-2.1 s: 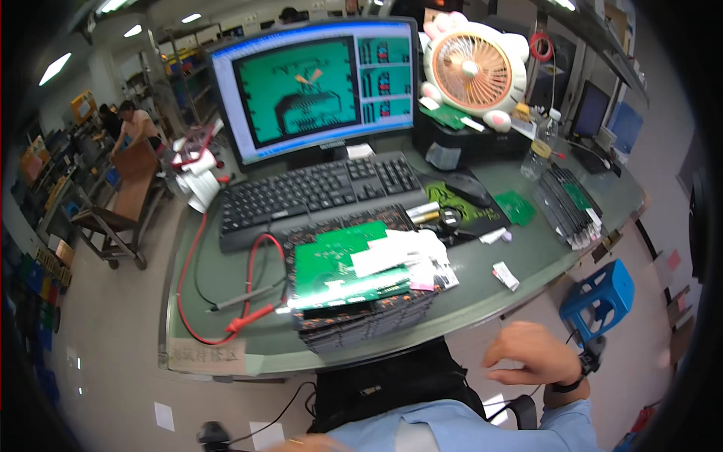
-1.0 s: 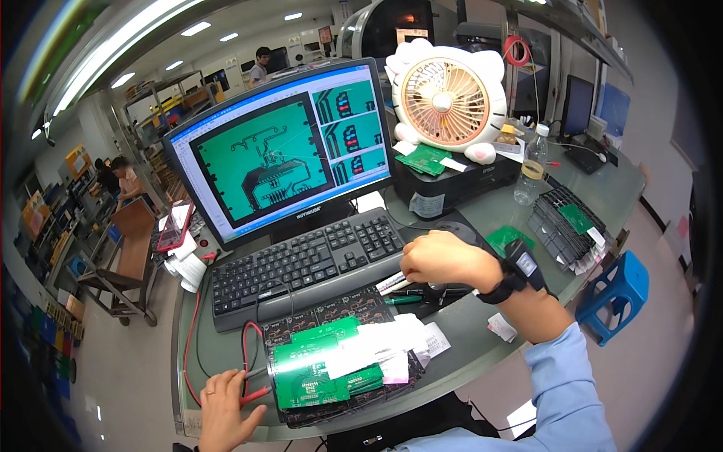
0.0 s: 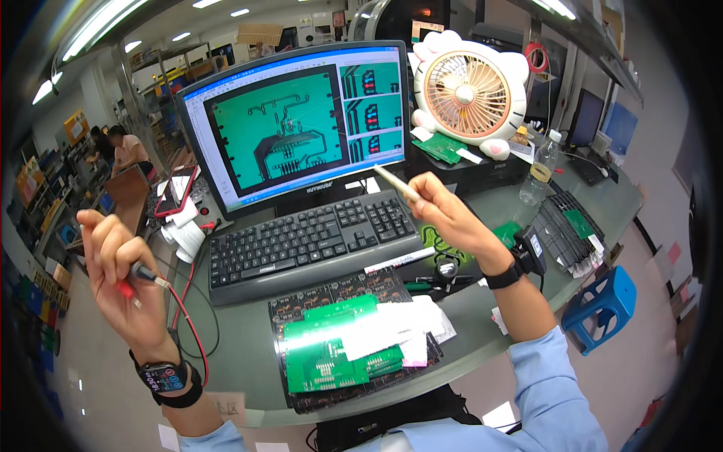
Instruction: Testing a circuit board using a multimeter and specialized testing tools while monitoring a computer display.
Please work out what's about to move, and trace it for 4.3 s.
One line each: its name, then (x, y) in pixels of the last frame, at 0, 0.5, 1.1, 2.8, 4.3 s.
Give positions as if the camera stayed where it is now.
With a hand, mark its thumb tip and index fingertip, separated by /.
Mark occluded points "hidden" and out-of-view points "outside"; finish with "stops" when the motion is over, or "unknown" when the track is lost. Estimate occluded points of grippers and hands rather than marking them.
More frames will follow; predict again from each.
red multimeter probe: (128, 292) (127, 239) (103, 246) (249, 268) (248, 284)
gray multimeter probe: (145, 273) (139, 229) (114, 232) (311, 303) (418, 284)
white and yellow craft knife: (399, 184) (444, 169) (356, 367) (359, 223) (385, 266)
left hand: (86, 231)/(81, 209) (112, 216)/(115, 184) (113, 216)/(126, 199) (291, 269)/(314, 292) (291, 301)/(271, 288)
right hand: (413, 202)/(409, 197) (434, 168)/(406, 182) (363, 401)/(335, 347) (298, 253)/(303, 252) (375, 315)/(387, 301)

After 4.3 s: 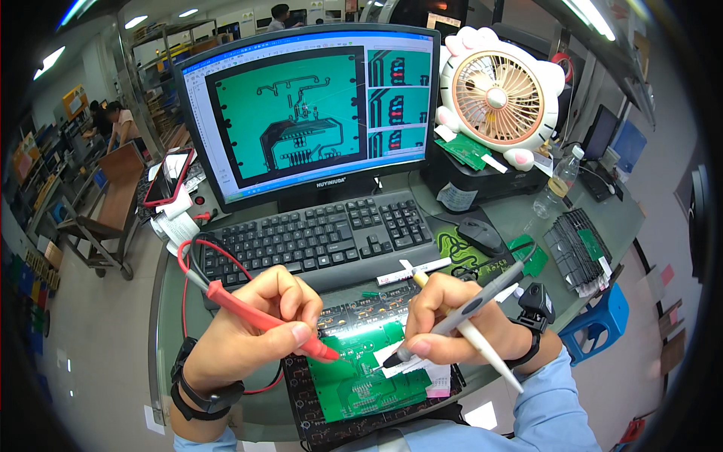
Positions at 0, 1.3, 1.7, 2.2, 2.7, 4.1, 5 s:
red multimeter probe: (269, 323) (296, 339) (288, 342) (284, 340) (196, 334) (208, 294) (250, 328)
gray multimeter probe: (458, 316) (457, 331) (441, 337) (433, 322) (172, 301) (203, 282) (249, 308)
white and yellow craft knife: (465, 328) (448, 347) (438, 353) (442, 347) (419, 325) (444, 353) (452, 360)
green circuit board: (356, 376) (356, 376) (356, 376) (356, 376) (356, 376) (373, 392) (375, 380)
white paper slip: (400, 358) (400, 358) (400, 358) (400, 358) (400, 358) hidden (316, 403)
left hand: (312, 330)/(287, 312) (341, 353)/(314, 323) (330, 352)/(306, 329) (326, 349)/(320, 311) (192, 308)/(216, 318) (207, 271)/(235, 280) (275, 319)/(298, 317)
right hand: (408, 347)/(418, 329) (391, 364)/(407, 346) (385, 366)/(398, 349) (382, 357)/(399, 338) (351, 335)/(345, 320) (379, 409)/(349, 366) (429, 408)/(417, 369)

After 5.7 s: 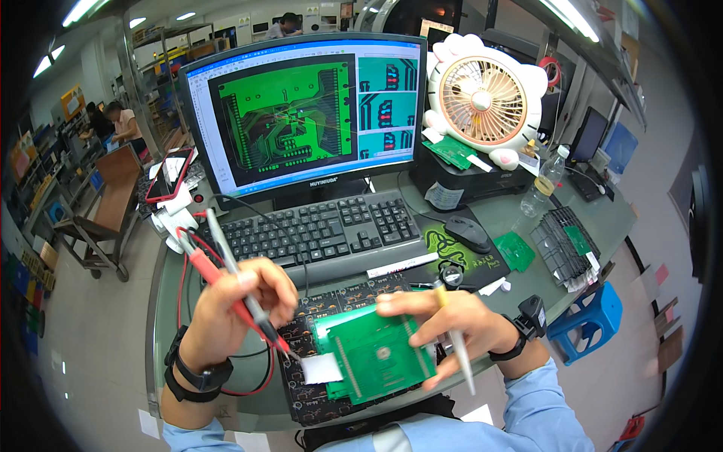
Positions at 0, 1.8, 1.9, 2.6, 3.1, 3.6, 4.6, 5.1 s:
red multimeter probe: (235, 301) (271, 417) (272, 415) hidden hidden hidden hidden hidden
gray multimeter probe: (245, 294) (261, 401) (263, 400) hidden hidden hidden hidden hidden
white and yellow craft knife: (455, 336) (485, 260) (503, 235) (421, 331) (404, 352) (408, 339) (478, 330) (460, 329)
green circuit board: (380, 355) (373, 355) (374, 355) (369, 357) (336, 365) (330, 369) (352, 364) (350, 366)
black folding magnifier loupe: (451, 276) (461, 233) (475, 233) (372, 363) (356, 354) (362, 335) (368, 333) (368, 333)
left hand: (245, 268)/(282, 301) (309, 438)/(330, 413) (311, 437)/(332, 411) (316, 437)/(330, 419) (316, 448)/(315, 424) outside/(320, 431) (312, 444)/(309, 422) (313, 446)/(310, 423)
right hand: (428, 386)/(416, 342) (472, 256)/(479, 248) (486, 229)/(495, 222) (383, 354)/(387, 332) (394, 346)/(393, 337) (395, 351)/(398, 341) (418, 353)/(419, 345) (410, 336)/(413, 339)

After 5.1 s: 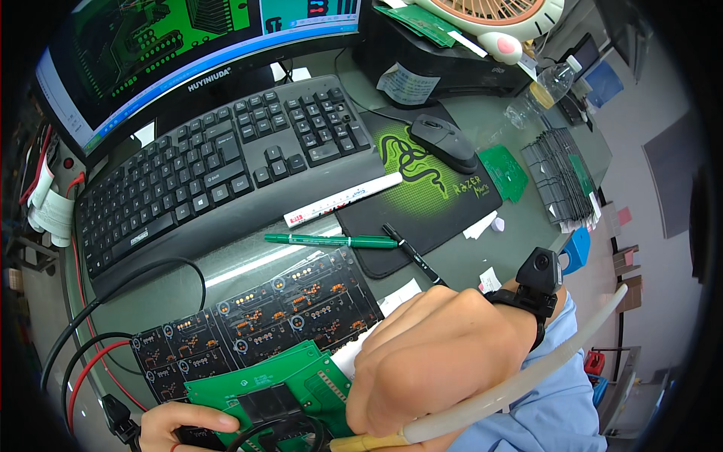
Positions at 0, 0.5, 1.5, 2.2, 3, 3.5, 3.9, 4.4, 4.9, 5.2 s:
red multimeter probe: hidden hidden hidden hidden outside outside (104, 414) (104, 450) outside outside
gray multimeter probe: hidden hidden hidden hidden outside (103, 438) (87, 399) hidden outside outside
white and yellow craft knife: (474, 409) (475, 421) (475, 427) (376, 439) (402, 429) (307, 406) (303, 393) (411, 385) (404, 390) (517, 326)
green circuit board: (280, 405) (280, 406) (281, 408) (282, 417) (289, 402) (281, 384) (280, 369) (299, 370) (302, 419) (317, 417)
black folding magnifier loupe: (278, 429) (278, 429) (278, 429) outside (434, 217) stops
white paper slip: hidden hidden hidden hidden hidden (207, 423) (212, 415) (333, 388) (318, 423) (433, 373)
left hand: outside outside outside outside outside (93, 436)/(181, 451) (61, 375)/(123, 395) unknown
right hand: (371, 441)/(377, 411) outside/(400, 422) (389, 451)/(395, 426) outside (370, 447)/(366, 425) (320, 440)/(265, 410) (317, 427)/(251, 398) (362, 443)/(306, 384) (355, 405)/(255, 422) (398, 378)/(424, 373)

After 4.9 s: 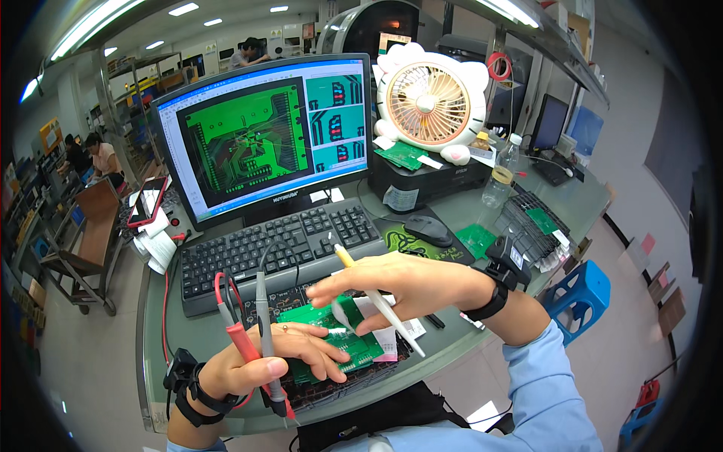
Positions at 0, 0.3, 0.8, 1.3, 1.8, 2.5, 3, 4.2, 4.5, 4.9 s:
red multimeter probe: (255, 364) (265, 362) (215, 297) (185, 284) (189, 292) (262, 306) (281, 320) (284, 322) (290, 319) (215, 273)
gray multimeter probe: (268, 345) (272, 330) (191, 259) (169, 255) (147, 264) (256, 291) (263, 301) (268, 302) (272, 300) (196, 256)
white and yellow craft knife: (378, 299) (413, 261) (495, 310) (359, 326) (491, 223) (443, 227) (387, 221) (359, 226) (359, 220) (390, 236)
green circuit board: (333, 339) (341, 332) (337, 332) (321, 336) (476, 235) stops
white paper slip: (341, 314) (380, 272) (470, 314) (470, 314) (470, 314) (470, 314) (470, 314) (470, 314) (470, 314) hidden
left hand: (284, 371)/(319, 380) (294, 357)/(323, 378) (208, 261)/(221, 254) (165, 244)/(184, 249) (155, 248)/(164, 275) (288, 302)/(295, 292) (318, 318)/(310, 305) (318, 319)/(313, 306) (323, 317)/(319, 304) (223, 253)/(229, 259)
right hand: (361, 328)/(318, 295) (371, 281)/(376, 271) (469, 333)/(468, 301) (358, 370)/(328, 314) (468, 227)/(486, 214) (408, 218)/(407, 215) (366, 218)/(364, 219) (341, 225)/(346, 223) (342, 219)/(344, 215) (375, 232)/(379, 226)

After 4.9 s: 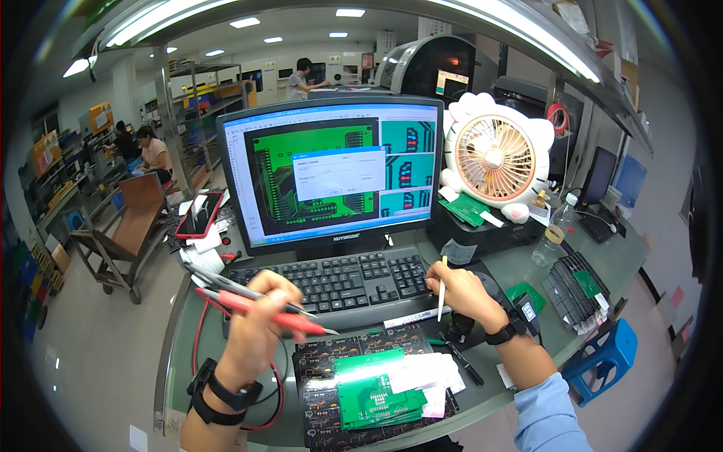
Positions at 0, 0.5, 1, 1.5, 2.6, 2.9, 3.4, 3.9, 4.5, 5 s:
red multimeter probe: (269, 314) (258, 335) (237, 322) (253, 328) (267, 330) (269, 334) (245, 332) (281, 392) (288, 408) (291, 415)
gray multimeter probe: (251, 294) (237, 315) (228, 303) (241, 312) (259, 311) (259, 311) (231, 314) (282, 361) (284, 376) (281, 382)
white and yellow craft knife: (442, 289) (437, 311) (398, 298) (423, 306) (450, 320) (393, 383) (455, 340) (439, 365) (444, 373) (501, 303)
green circuit board: (373, 386) (373, 386) (373, 386) (373, 386) (373, 386) (366, 393) (398, 371) (381, 381) (385, 386) (388, 386)
left hand: (281, 297)/(286, 301) (267, 316)/(280, 326) (253, 305)/(263, 321) (267, 314)/(281, 328) (282, 323)/(291, 332) (283, 324)/(292, 332) (245, 307)/(266, 320) (289, 363)/(331, 405) (306, 398)/(340, 422) (311, 411)/(341, 425)
right hand: (428, 284)/(432, 278) (407, 320)/(403, 303) (388, 296)/(394, 290) (406, 302)/(414, 293) (413, 335)/(414, 314) (380, 424)/(372, 367) (412, 426)/(391, 364) (413, 416)/(417, 375) (421, 421)/(417, 383) (466, 320)/(469, 296)

